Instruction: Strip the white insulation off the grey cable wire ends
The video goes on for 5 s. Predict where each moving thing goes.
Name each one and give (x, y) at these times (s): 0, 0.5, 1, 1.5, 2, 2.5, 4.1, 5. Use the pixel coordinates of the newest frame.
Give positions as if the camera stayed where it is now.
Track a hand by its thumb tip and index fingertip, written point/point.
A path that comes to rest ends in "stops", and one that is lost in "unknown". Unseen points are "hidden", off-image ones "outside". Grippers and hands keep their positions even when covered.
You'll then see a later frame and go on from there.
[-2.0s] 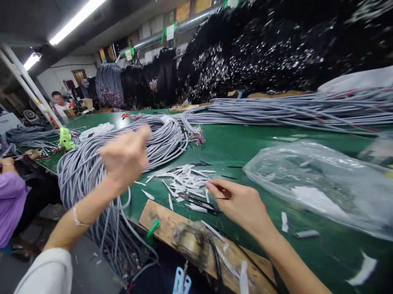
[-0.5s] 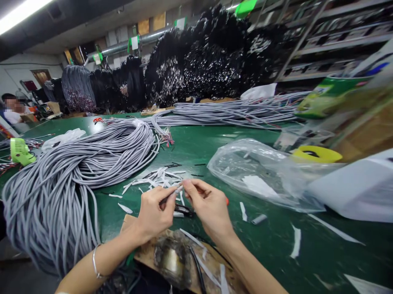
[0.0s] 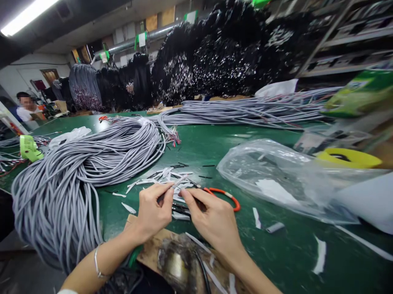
grey cable with coloured inner wires: (167, 192) (167, 192) (162, 185) (162, 193) (171, 195) (173, 195) (158, 191) (160, 192)
left hand: (172, 189)/(178, 186) (173, 190)/(180, 190) (168, 185)/(174, 186) (171, 188)/(174, 186) (173, 193)/(179, 191) (171, 196)/(175, 196) (162, 182)/(163, 196) (168, 188)/(175, 191)
right hand: (184, 190)/(180, 201) (182, 191)/(182, 205) (165, 223)/(164, 230) (182, 189)/(181, 199) (181, 191)/(179, 203) (178, 193)/(174, 198) (180, 200)/(177, 209) (183, 191)/(179, 196)

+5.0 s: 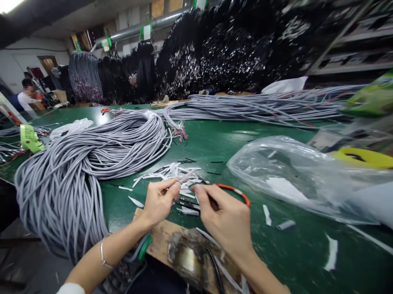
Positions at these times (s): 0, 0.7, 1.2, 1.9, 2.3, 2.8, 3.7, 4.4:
grey cable with coloured inner wires: (172, 186) (175, 187) (176, 192) (186, 189) (185, 187) (189, 191) (196, 190) (200, 186)
thin dark blade tool: hidden hidden hidden hidden hidden (206, 181) (215, 183) (226, 179)
left hand: (183, 183)/(187, 185) (184, 183)/(189, 181) (187, 192)/(188, 193) (194, 189)/(195, 195) (190, 184)/(188, 192) (194, 188)/(187, 204) (188, 197)/(197, 199) (192, 195)/(193, 191)
right hand: (198, 186)/(192, 191) (192, 188)/(187, 197) (275, 183)/(256, 194) (204, 181)/(200, 188) (199, 183)/(196, 180) (193, 185)/(196, 190) (202, 181)/(197, 189) (212, 175)/(208, 184)

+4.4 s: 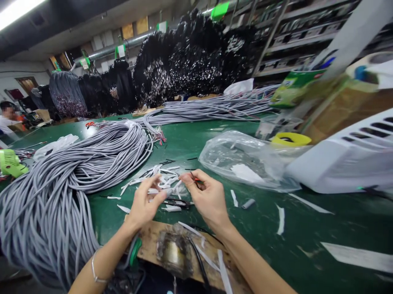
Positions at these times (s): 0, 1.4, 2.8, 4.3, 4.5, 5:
grey cable with coloured inner wires: (174, 185) (176, 192) (169, 190) (167, 189) (167, 192) (155, 189)
thin dark blade tool: (192, 176) hidden (191, 186) hidden hidden hidden
left hand: (167, 194)/(171, 191) (171, 194)/(172, 196) (167, 194)/(173, 184) (166, 191)/(172, 183) (161, 193)/(168, 185) (156, 183)/(164, 189)
right hand: (181, 174)/(181, 182) (181, 180)/(170, 178) (175, 180)/(174, 180) (172, 183)/(174, 196) (167, 194)/(164, 200) (165, 190)/(162, 198)

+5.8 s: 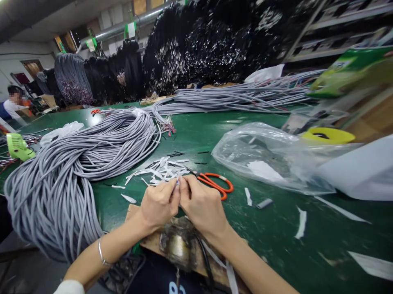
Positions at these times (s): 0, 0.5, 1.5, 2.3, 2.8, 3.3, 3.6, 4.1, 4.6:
grey cable with coloured inner wires: (177, 183) (162, 191) (166, 185) (161, 186) (169, 187) (160, 183) (165, 183) (163, 185) (176, 192)
left hand: (177, 186)/(178, 181) (170, 186)/(175, 189) (170, 184)/(172, 184) (166, 180)/(168, 179) (171, 184)/(173, 184) (164, 178)/(169, 182) (171, 183)/(177, 184) (173, 186)/(174, 185) (174, 195)/(179, 198)
right hand: (183, 179)/(178, 185) (260, 141)/(232, 152) (177, 178)/(174, 186) (177, 180)/(174, 183) (176, 184)/(176, 190) (183, 170)/(180, 169) (176, 178)/(170, 173) (185, 175)/(183, 179) (181, 183)/(193, 198)

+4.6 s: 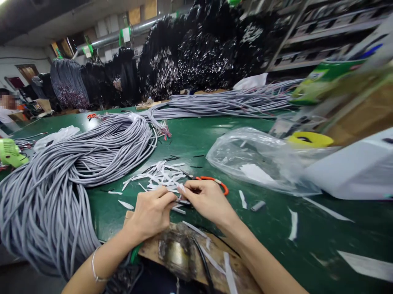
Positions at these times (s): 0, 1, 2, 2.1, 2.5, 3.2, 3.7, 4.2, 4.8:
grey cable with coloured inner wires: (174, 197) (163, 191) (150, 179) (150, 179) (157, 185) (159, 184) (158, 187) (164, 188) (156, 185)
black thread snips: (183, 202) hidden (173, 183) (172, 181) (169, 185) (187, 191) (184, 192) (190, 188) (184, 192)
left hand: (172, 201)/(176, 204) (164, 190)/(169, 195) (151, 177)/(156, 186) (153, 176)/(155, 188) (159, 179)/(161, 192) (166, 183)/(167, 178) (162, 180)/(166, 185) (168, 188)/(173, 188) (161, 182)/(163, 184)
right hand: (178, 188)/(190, 203) (176, 191)/(170, 198) (179, 183)/(170, 185) (177, 183)/(170, 180) (169, 188)/(171, 185) (169, 183)/(176, 199) (167, 187)/(174, 202) (172, 181)/(179, 196) (164, 189)/(166, 198)

